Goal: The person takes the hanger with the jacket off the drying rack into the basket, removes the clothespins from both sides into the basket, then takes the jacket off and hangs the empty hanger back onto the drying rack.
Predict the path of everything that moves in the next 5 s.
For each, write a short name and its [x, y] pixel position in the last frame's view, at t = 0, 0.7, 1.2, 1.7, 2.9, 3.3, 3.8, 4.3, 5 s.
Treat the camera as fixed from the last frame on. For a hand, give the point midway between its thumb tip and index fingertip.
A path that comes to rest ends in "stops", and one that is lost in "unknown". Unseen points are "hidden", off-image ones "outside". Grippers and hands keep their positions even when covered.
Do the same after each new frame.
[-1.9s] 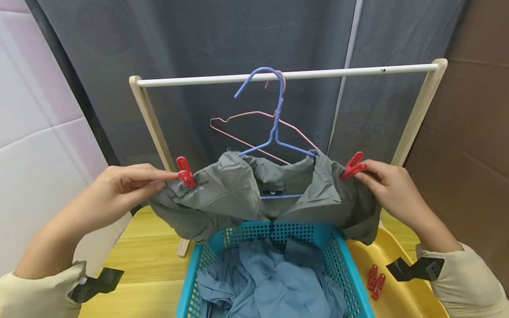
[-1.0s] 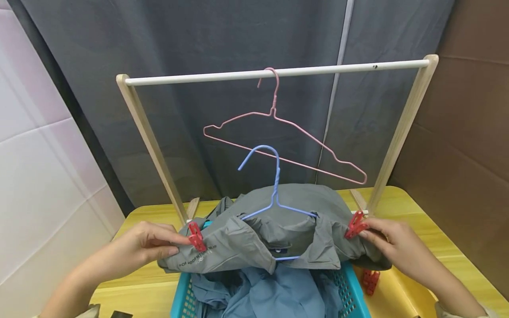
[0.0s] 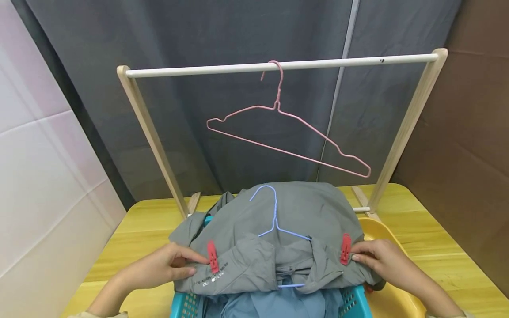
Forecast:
red clothespin: [345, 249] [348, 253] [348, 253] [348, 253] [348, 255] [350, 258] [353, 252] [361, 246] [374, 238]
left hand: [192, 268] [190, 277] stops
right hand: [337, 256] [340, 260] [345, 256] [340, 242] [339, 247] [341, 248] [346, 242] [355, 238] [368, 234]

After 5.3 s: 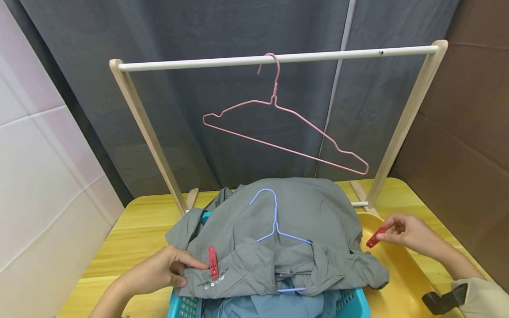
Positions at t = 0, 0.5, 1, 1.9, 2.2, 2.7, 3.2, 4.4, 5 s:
red clothespin: [376, 238] [374, 244] hidden hidden hidden [366, 252] stops
right hand: [367, 233] [360, 242] [355, 251] [352, 253] [353, 252] [358, 246] [362, 231] [305, 221] [266, 227]

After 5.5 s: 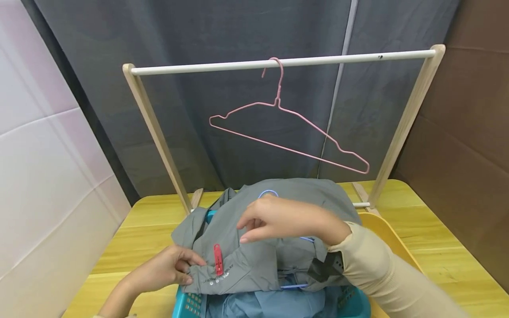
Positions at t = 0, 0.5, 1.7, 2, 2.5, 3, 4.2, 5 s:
blue wire hanger: [278, 231] [278, 231] [278, 230] [278, 230] [280, 231] [281, 228] [284, 226] [289, 230]
grey jacket: [275, 245] [274, 245] [268, 247] [267, 247] [268, 250] [268, 250] [269, 251] [271, 257]
red clothespin: [219, 260] [219, 261] [219, 262] [221, 263] [222, 261] [222, 263] [216, 264] [223, 270]
right hand: [230, 238] [208, 245] [206, 252] [207, 254] [210, 255] [209, 253] [205, 251] [215, 254]

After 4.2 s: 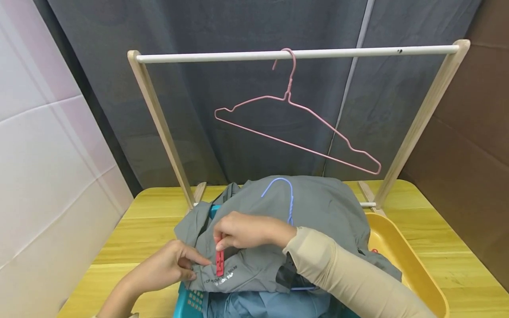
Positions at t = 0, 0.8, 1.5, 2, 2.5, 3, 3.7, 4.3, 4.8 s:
grey jacket: [274, 250] [276, 256] [279, 247] [280, 247] [281, 245] [285, 245] stops
red clothespin: [220, 261] [227, 267] [240, 241] [248, 243] [259, 239] [282, 232] [313, 226] [342, 226] [368, 230]
right hand: [209, 247] [219, 251] [234, 235] [242, 236] [253, 231] [276, 224] [306, 220] [334, 219] [361, 223]

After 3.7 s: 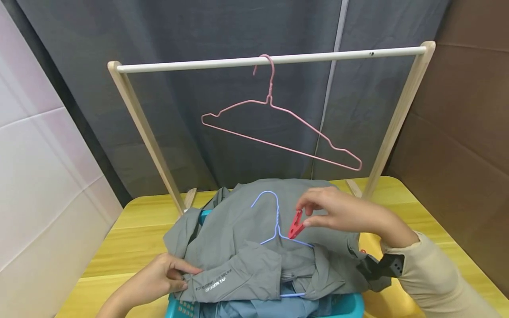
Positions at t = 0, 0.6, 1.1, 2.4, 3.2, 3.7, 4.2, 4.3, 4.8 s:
red clothespin: [297, 225] [325, 224] [351, 226] [366, 245] stops
right hand: [290, 220] [317, 217] [344, 220] [355, 244] [365, 262] [369, 268] unknown

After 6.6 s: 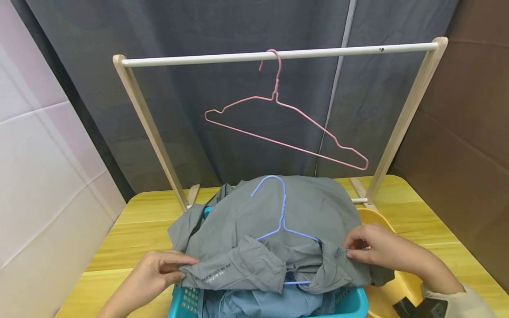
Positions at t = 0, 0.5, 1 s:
blue wire hanger: [282, 227] [283, 204] [275, 167]
grey jacket: [278, 238] [277, 227] [273, 211]
left hand: [182, 268] [176, 248] [162, 219]
right hand: [333, 253] [325, 223] [313, 187]

